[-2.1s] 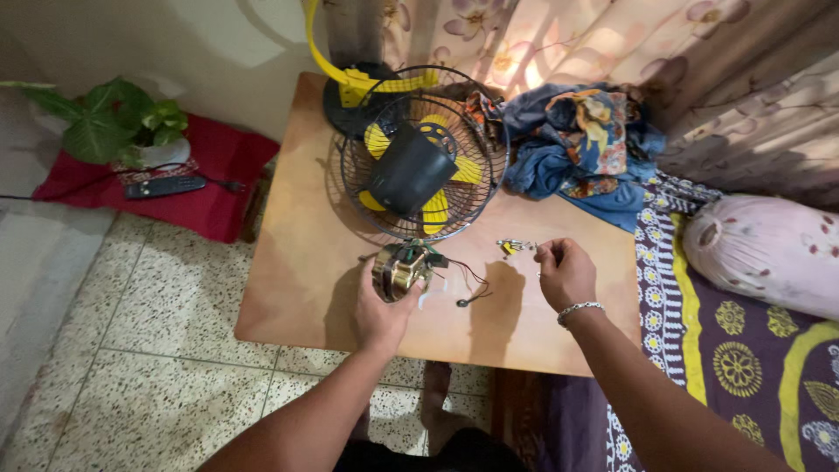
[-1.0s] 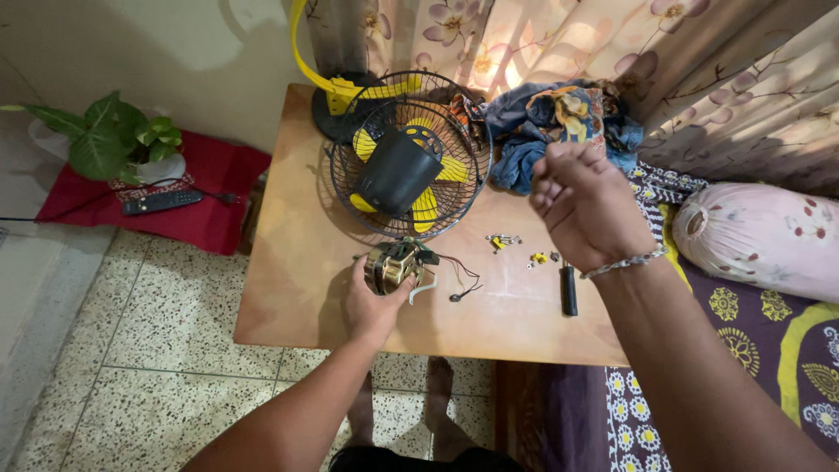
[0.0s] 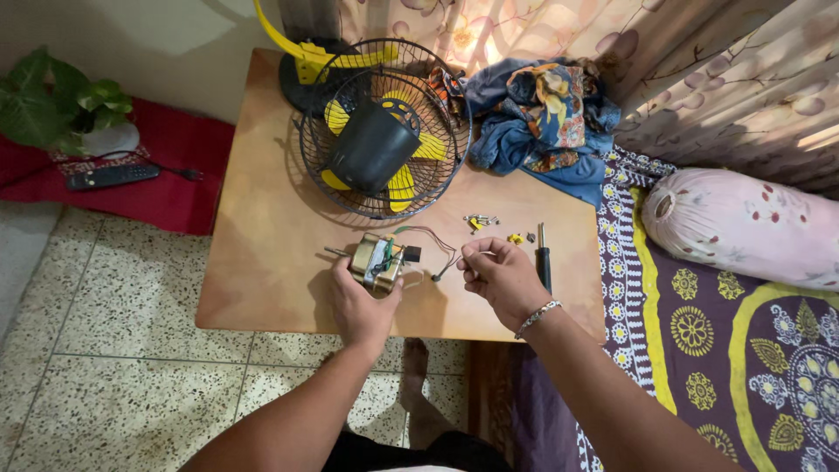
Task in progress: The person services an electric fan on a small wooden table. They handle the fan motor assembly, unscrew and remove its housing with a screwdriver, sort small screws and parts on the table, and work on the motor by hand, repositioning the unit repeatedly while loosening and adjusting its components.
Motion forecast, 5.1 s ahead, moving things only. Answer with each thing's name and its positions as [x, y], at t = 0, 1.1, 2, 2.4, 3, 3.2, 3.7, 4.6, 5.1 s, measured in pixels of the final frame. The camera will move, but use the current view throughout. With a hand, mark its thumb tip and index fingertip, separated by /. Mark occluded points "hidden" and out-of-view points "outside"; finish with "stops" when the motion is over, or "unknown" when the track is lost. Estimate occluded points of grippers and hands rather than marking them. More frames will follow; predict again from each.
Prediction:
small metal screw: [460, 258] [458, 254] [389, 109] [349, 75] [356, 38] [396, 22] [518, 70] [466, 94] [329, 157]
left hand: [400, 280]/[348, 257] [411, 272]/[350, 242] [380, 119]/[383, 104] [342, 88]/[345, 75] [342, 43]/[353, 37] [383, 35]/[389, 26] [513, 73]/[511, 60] [464, 104]/[462, 97] [320, 142]/[332, 148]
right hand: [468, 253]/[468, 254] [466, 256]/[465, 258] [403, 109]/[394, 125] [363, 79]/[361, 66] [385, 23]/[366, 37] [404, 15]/[397, 62] [534, 59]/[517, 79] [475, 86]/[461, 131] [341, 166]/[336, 153]

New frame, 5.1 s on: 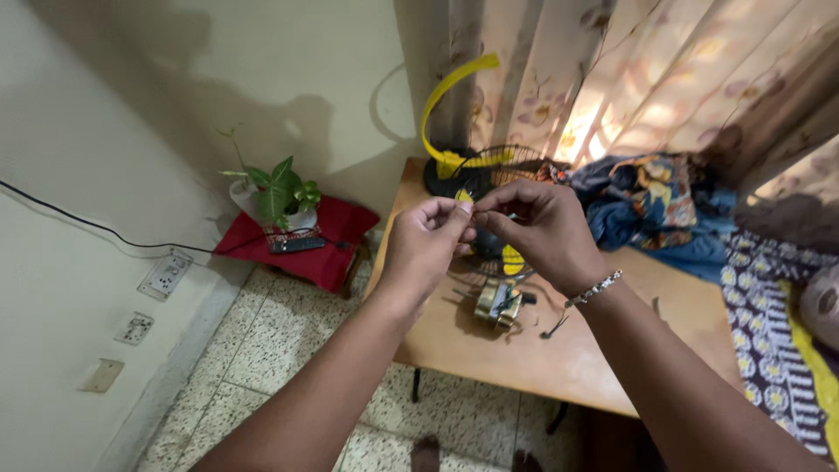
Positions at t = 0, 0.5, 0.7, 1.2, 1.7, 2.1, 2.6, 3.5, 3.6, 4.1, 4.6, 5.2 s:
small metal screw: [473, 214] [483, 267] [493, 292] [503, 313] [507, 345] [517, 330] [504, 327] [503, 323] [499, 323] [500, 328] [500, 325] hidden
left hand: [468, 204]/[474, 210] [478, 263]/[482, 267] [486, 284]/[490, 299] [499, 306]/[503, 315] [498, 335]/[502, 354] [479, 310]/[480, 305] [479, 312]/[476, 307] [489, 329]/[491, 319] [490, 329]/[491, 318] [491, 332]/[492, 320] [479, 313]/[477, 308] [487, 319]/[483, 309]
right hand: [483, 217]/[479, 210] [492, 270]/[491, 262] [500, 296]/[501, 284] [506, 315]/[503, 317] [514, 354]/[514, 347] [524, 329]/[522, 328] [514, 329]/[516, 332] [510, 329]/[521, 322] [504, 333]/[515, 323] [504, 330]/[506, 325] stops

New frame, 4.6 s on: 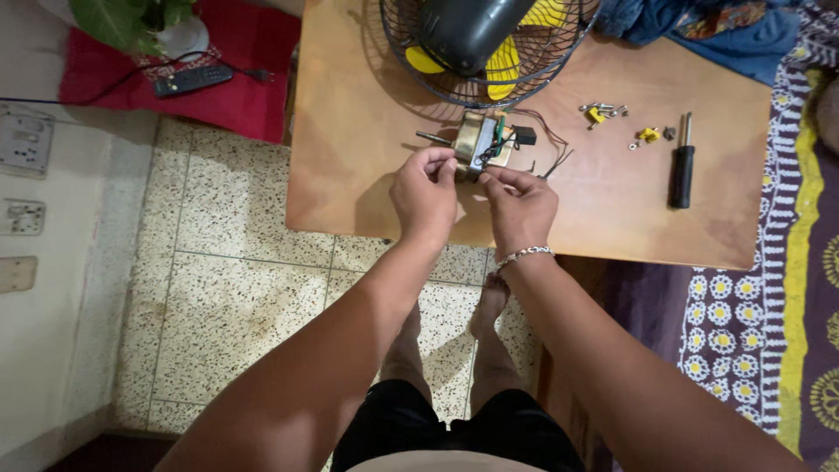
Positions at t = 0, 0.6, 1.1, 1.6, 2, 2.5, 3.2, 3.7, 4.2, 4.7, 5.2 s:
brass fan motor with wires: [482, 143] [486, 139] [495, 138] [501, 134] [485, 133] [480, 137] [511, 138] [541, 136] [766, 81] hidden hidden
black-handled screwdriver: [682, 167] [682, 167] [682, 167] [682, 167] [682, 167] [682, 167] [682, 167] [682, 167] [682, 167] [653, 157] outside
left hand: [453, 160]/[450, 153] [464, 169]/[458, 155] [469, 187]/[454, 143] [461, 179]/[455, 156] [451, 181]/[436, 155] [469, 182]/[462, 166] [485, 188]/[455, 155] [477, 169]/[458, 148] [525, 112]/[474, 97] [598, 72]/[530, 45] outside
right hand: [485, 177]/[488, 170] [485, 179]/[490, 168] [480, 184]/[475, 174] [461, 178]/[497, 182] [459, 176]/[499, 181] [496, 182]/[488, 178] [495, 173]/[479, 168] [491, 178]/[476, 161] [586, 146]/[586, 94] [632, 180]/[663, 174] outside

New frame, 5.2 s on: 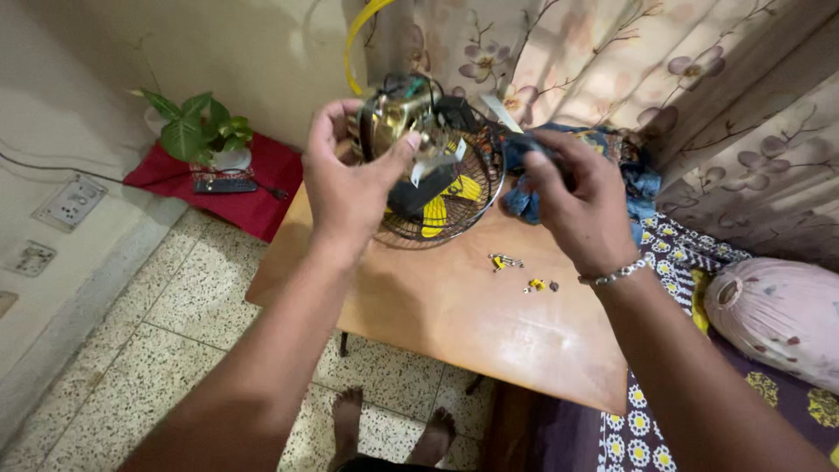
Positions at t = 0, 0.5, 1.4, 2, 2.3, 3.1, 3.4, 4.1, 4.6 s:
brass fan motor with wires: [401, 123] [333, 117] [319, 105] [335, 104] [327, 96] [325, 89] [325, 85] [369, 151] [384, 157]
black-handled screwdriver: [527, 140] [367, 153] [363, 152] [363, 154] [372, 139] [371, 144] [375, 129] [400, 176] [426, 190]
left hand: [412, 141]/[368, 111] [351, 131]/[303, 96] [341, 127]/[285, 75] [356, 135]/[310, 71] [352, 123]/[303, 60] [349, 119]/[304, 57] [351, 108]/[305, 50] [382, 172]/[355, 125] [397, 181]/[371, 135]
right hand: [539, 164]/[533, 149] [385, 172]/[390, 129] [391, 143]/[384, 174] [389, 137]/[375, 177] [378, 160]/[395, 140] [397, 131]/[379, 159] [388, 152]/[409, 120] [411, 180]/[423, 185] [432, 195]/[440, 199]

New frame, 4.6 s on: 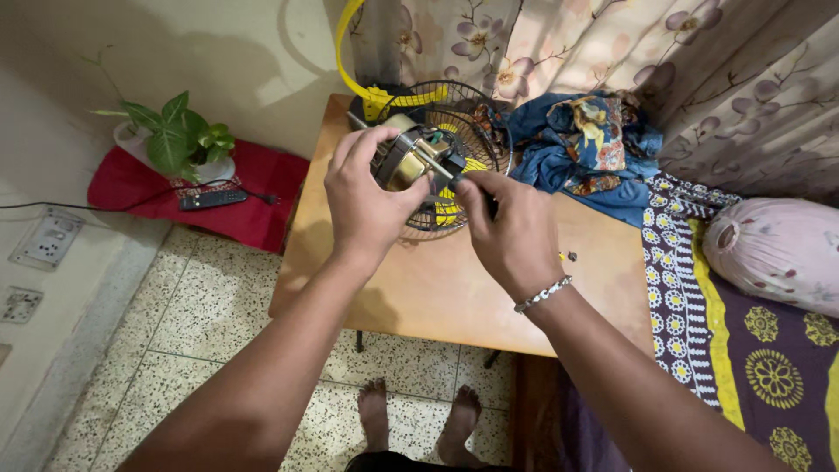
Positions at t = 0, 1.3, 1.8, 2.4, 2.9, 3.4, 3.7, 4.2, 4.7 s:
brass fan motor with wires: [408, 155] [448, 122] [430, 133] [424, 117] [424, 112] [427, 109] [429, 106] [424, 101] [395, 98]
black-handled screwdriver: [460, 184] [489, 166] [485, 181] [483, 175] [482, 159] [486, 171] [488, 162] [488, 165] [467, 154]
left hand: [423, 177]/[392, 134] [461, 154]/[435, 96] [447, 165]/[419, 109] [435, 152]/[414, 91] [440, 145]/[410, 83] [442, 144]/[414, 82] [444, 143]/[416, 77] [440, 139]/[417, 69] [412, 135]/[388, 62]
right hand: [463, 187]/[469, 190] [498, 171]/[486, 199] [479, 203]/[503, 175] [494, 167]/[490, 177] [490, 161]/[484, 176] [501, 193]/[499, 181] [494, 173]/[490, 171] [477, 180]/[506, 157] [476, 148]/[456, 160]

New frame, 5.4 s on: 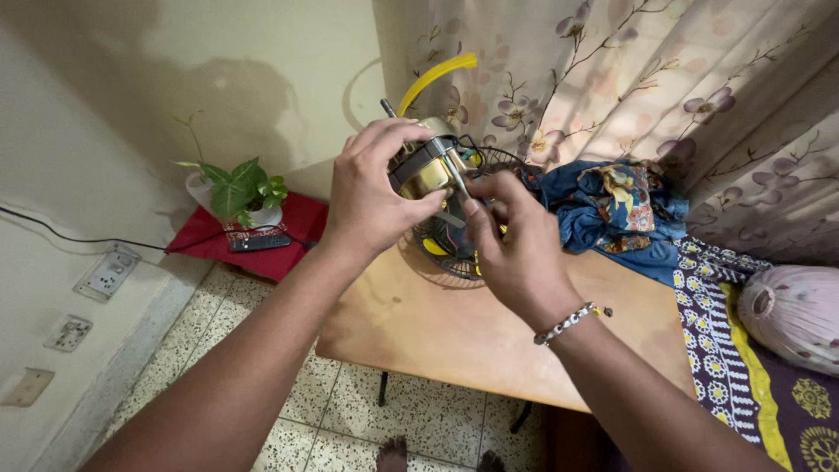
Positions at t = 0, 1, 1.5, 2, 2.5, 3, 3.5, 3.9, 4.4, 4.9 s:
brass fan motor with wires: [426, 161] [411, 226] [435, 302] [450, 299] [454, 296] [439, 318] [444, 316] [463, 311] stops
black-handled screwdriver: [465, 197] [468, 247] [564, 344] [583, 342] [583, 342] [583, 342] [583, 342] [583, 342] [583, 342] hidden
small metal screw: hidden hidden hidden hidden [553, 293] [570, 314] [544, 296] [493, 275] [475, 267] [473, 232]
left hand: [439, 193]/[424, 137] [429, 230]/[396, 200] [442, 293]/[418, 280] [453, 296]/[442, 289] [477, 318]/[441, 275] [462, 336]/[417, 308] [465, 341]/[416, 297] [482, 268]/[476, 248] [470, 267]/[474, 260] [468, 233]/[468, 229]
right hand: [468, 205]/[467, 184] [472, 245]/[467, 249] [561, 359]/[554, 343] [569, 303]/[563, 288] [572, 290]/[576, 287] [574, 320]/[578, 316] [547, 303]/[547, 305] [499, 278]/[498, 279] [479, 270]/[477, 269] [486, 237]/[488, 229]

